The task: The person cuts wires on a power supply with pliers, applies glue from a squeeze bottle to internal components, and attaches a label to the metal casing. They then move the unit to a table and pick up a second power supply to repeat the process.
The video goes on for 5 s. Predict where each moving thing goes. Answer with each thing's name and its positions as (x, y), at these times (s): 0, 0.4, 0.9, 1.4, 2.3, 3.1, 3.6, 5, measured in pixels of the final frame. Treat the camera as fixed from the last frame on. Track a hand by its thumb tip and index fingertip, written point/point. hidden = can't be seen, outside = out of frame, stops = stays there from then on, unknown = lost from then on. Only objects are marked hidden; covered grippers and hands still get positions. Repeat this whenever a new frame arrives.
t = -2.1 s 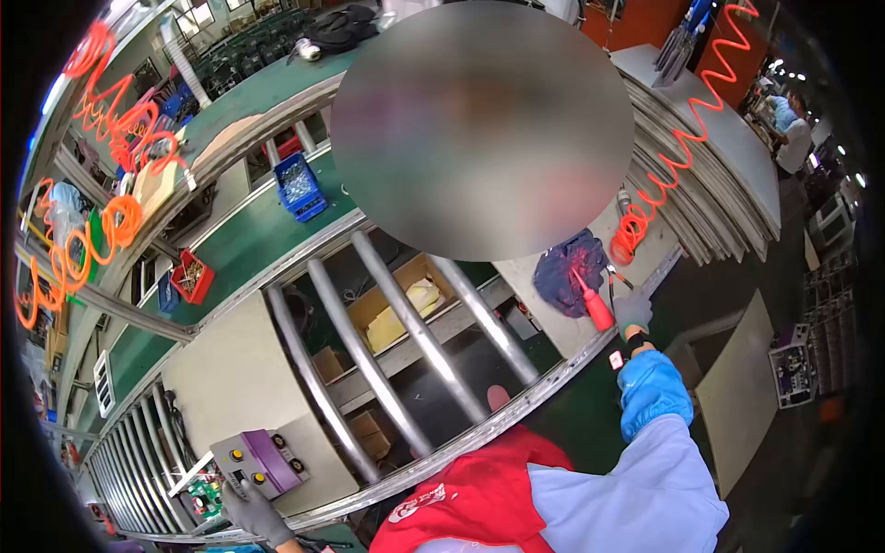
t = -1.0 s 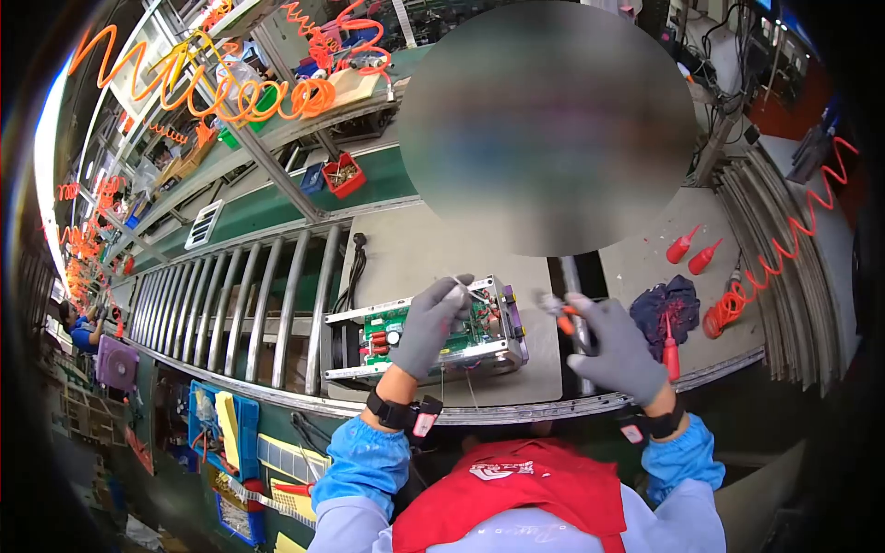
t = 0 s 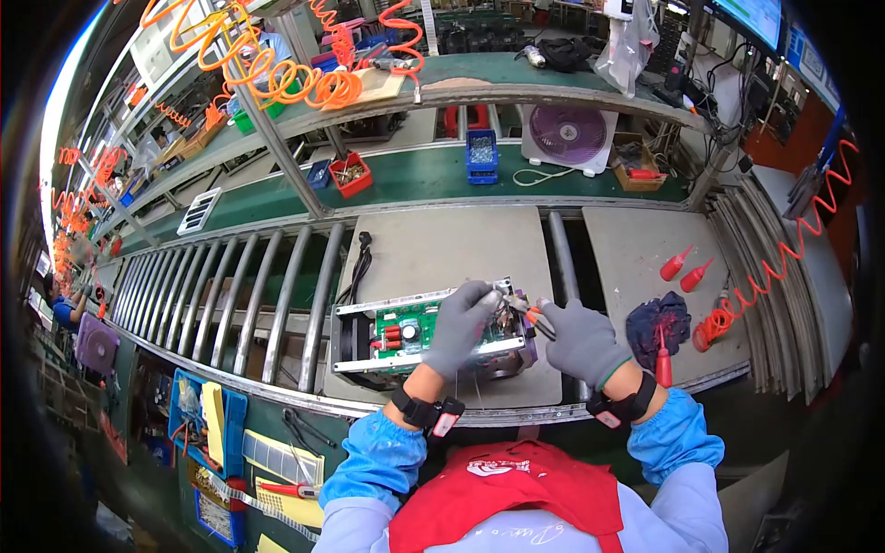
open metal power supply with purple front: (431, 339) (431, 339) (431, 339) (431, 339) (431, 339) (431, 339) (431, 339) (491, 359)
orange and black wire cutters: (538, 321) (509, 379) (489, 389) (485, 389) (503, 392) (500, 390) (548, 416) (592, 401)
left hand: (495, 297)/(497, 295) (426, 385)/(440, 365) (468, 397)/(474, 383) (469, 394)/(475, 381) (480, 396)/(488, 399) (474, 408)/(478, 410) (271, 365)/(260, 367) (449, 444)/(435, 434)
right hand: (543, 340)/(544, 305) (528, 403)/(519, 358) (498, 407)/(494, 368) (492, 408)/(495, 368) (515, 416)/(514, 386) (518, 399)/(509, 390) (560, 434)/(552, 419) (585, 418)/(599, 381)

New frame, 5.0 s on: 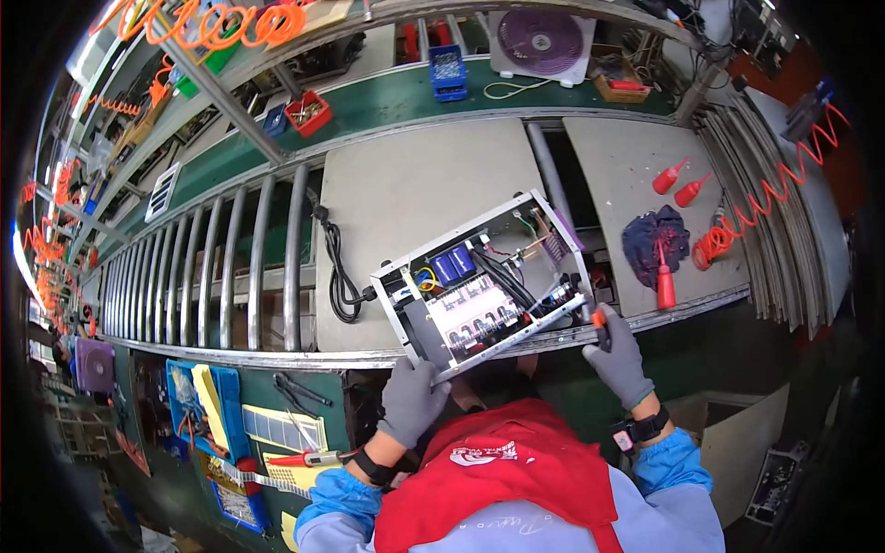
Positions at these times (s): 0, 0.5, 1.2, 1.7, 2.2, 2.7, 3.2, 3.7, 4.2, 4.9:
orange and black wire cutters: (600, 326) (584, 314) (575, 308) (456, 289) (423, 279) (497, 299) (690, 286) (693, 256) hidden hidden
left hand: (448, 388)/(431, 378) (526, 297)/(519, 284) (546, 289)/(542, 286) (384, 263)/(383, 249) (399, 253)/(399, 252) (263, 266)/(256, 253) (361, 298)/(356, 283) (373, 294)/(369, 279) (352, 301)/(353, 294) (368, 295)/(367, 288)
right hand: (593, 346)/(605, 302) (584, 343)/(586, 304) (584, 335)/(575, 303) (474, 313)/(470, 264) (444, 300)/(443, 260) (511, 325)/(500, 287) (678, 299)/(683, 300) (626, 224)/(625, 205) (407, 268)/(397, 245) (398, 277)/(393, 269)

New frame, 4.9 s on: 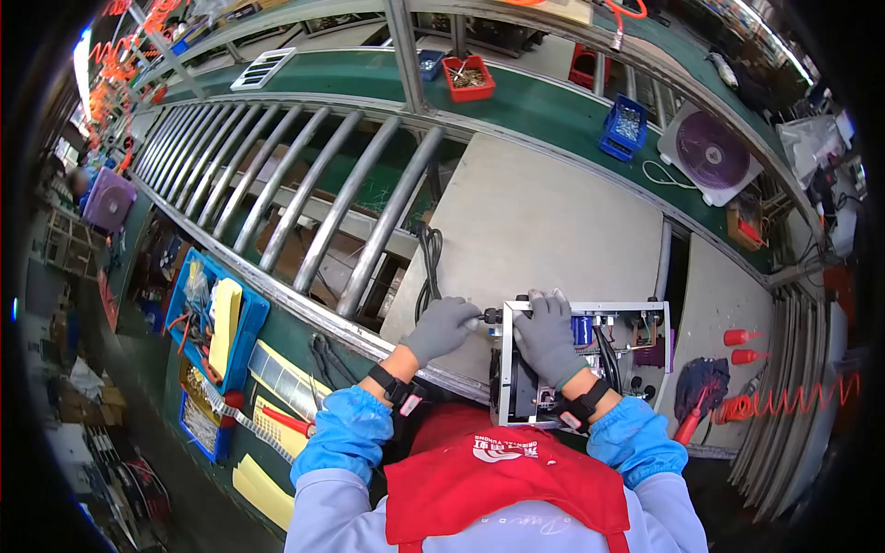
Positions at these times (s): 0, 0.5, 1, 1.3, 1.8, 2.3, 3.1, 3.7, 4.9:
black pliers: (329, 359) (329, 359) (329, 359) (329, 359) (329, 359) (328, 357) (486, 314) (485, 335) (491, 318)
left hand: (474, 324)/(476, 316) (496, 322)/(496, 309) (499, 324)/(496, 308) (495, 328)/(495, 315) (451, 325)/(442, 304) (344, 358)/(330, 362) (491, 344)/(475, 323) (493, 352)/(492, 356) (496, 336)/(491, 328)

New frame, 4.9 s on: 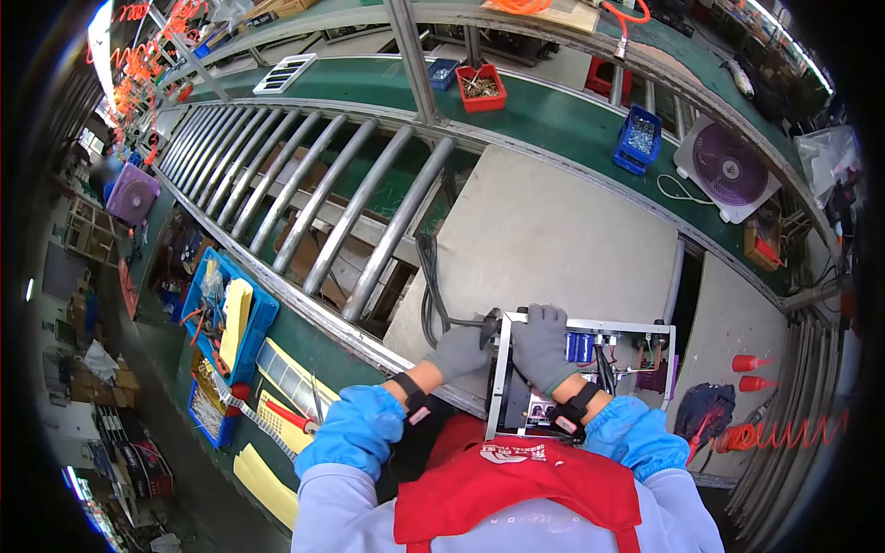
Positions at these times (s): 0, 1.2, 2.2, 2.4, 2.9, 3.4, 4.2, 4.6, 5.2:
left hand: (490, 350)/(486, 341) (492, 345)/(488, 335) (500, 339)/(497, 327) (488, 362)/(484, 362) (486, 359)/(490, 359) (488, 357)/(488, 362) (497, 342)/(490, 336) stops

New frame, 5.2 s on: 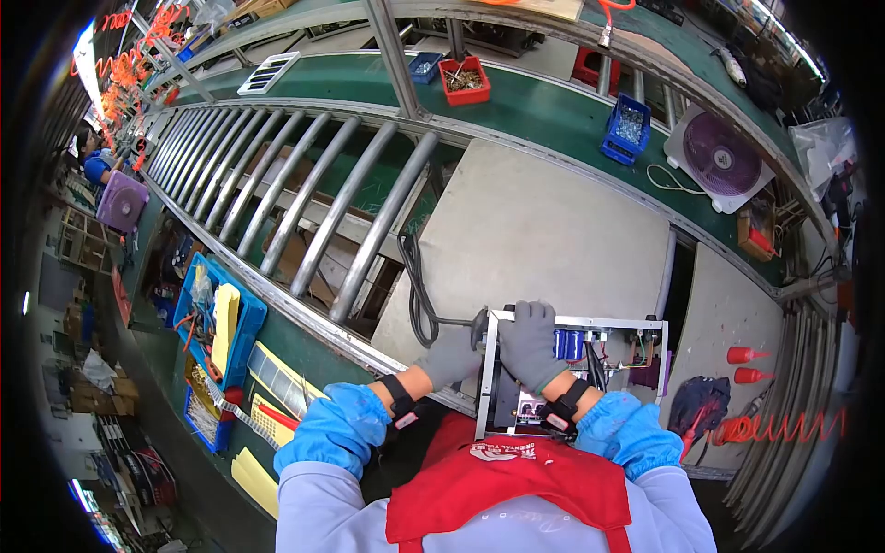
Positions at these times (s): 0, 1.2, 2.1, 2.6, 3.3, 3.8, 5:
black pliers: (477, 332) (466, 325) (305, 367) (326, 387) stops
red glue squeeze bottle: (687, 438) (687, 438) (687, 438) (687, 438) (747, 451) (780, 418) (666, 368)
left hand: (482, 348)/(476, 341) (472, 340)/(462, 340) (318, 371)/(294, 358) (503, 374)/(497, 337) stops
right hand: (505, 336)/(508, 330) (505, 334)/(506, 329) (565, 351)/(565, 335) (682, 468)/(688, 467) (741, 455)/(750, 452) (778, 428)/(783, 418) (655, 376)/(671, 360)

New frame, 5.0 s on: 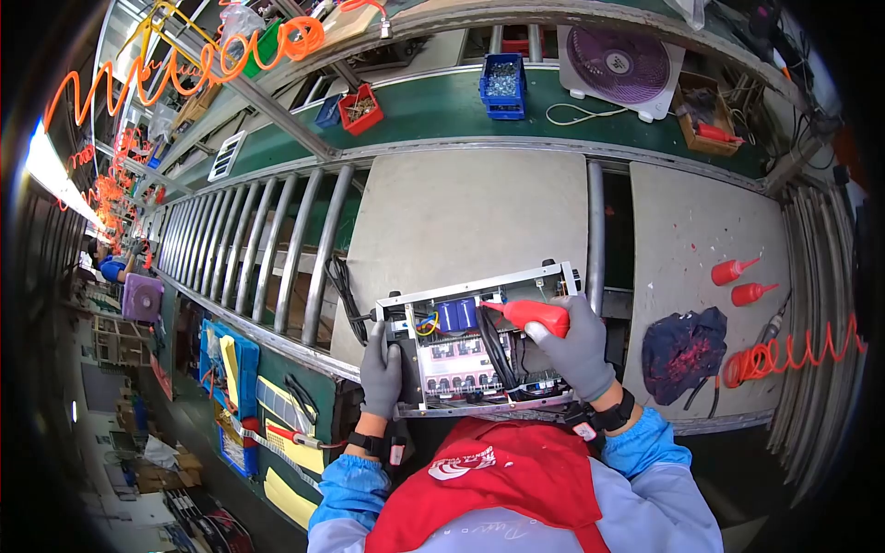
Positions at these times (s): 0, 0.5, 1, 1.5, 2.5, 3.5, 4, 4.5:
red glue squeeze bottle: (535, 317) (533, 316) (534, 315) (533, 314) (545, 312) (574, 327) (570, 328) (567, 367)
right hand: (531, 328)/(553, 305) (530, 325)/(550, 305) (529, 326)/(552, 304) (529, 322)/(552, 301) (541, 323)/(563, 298) (573, 343)/(589, 323) (570, 345)/(582, 322) (563, 381)/(585, 358)

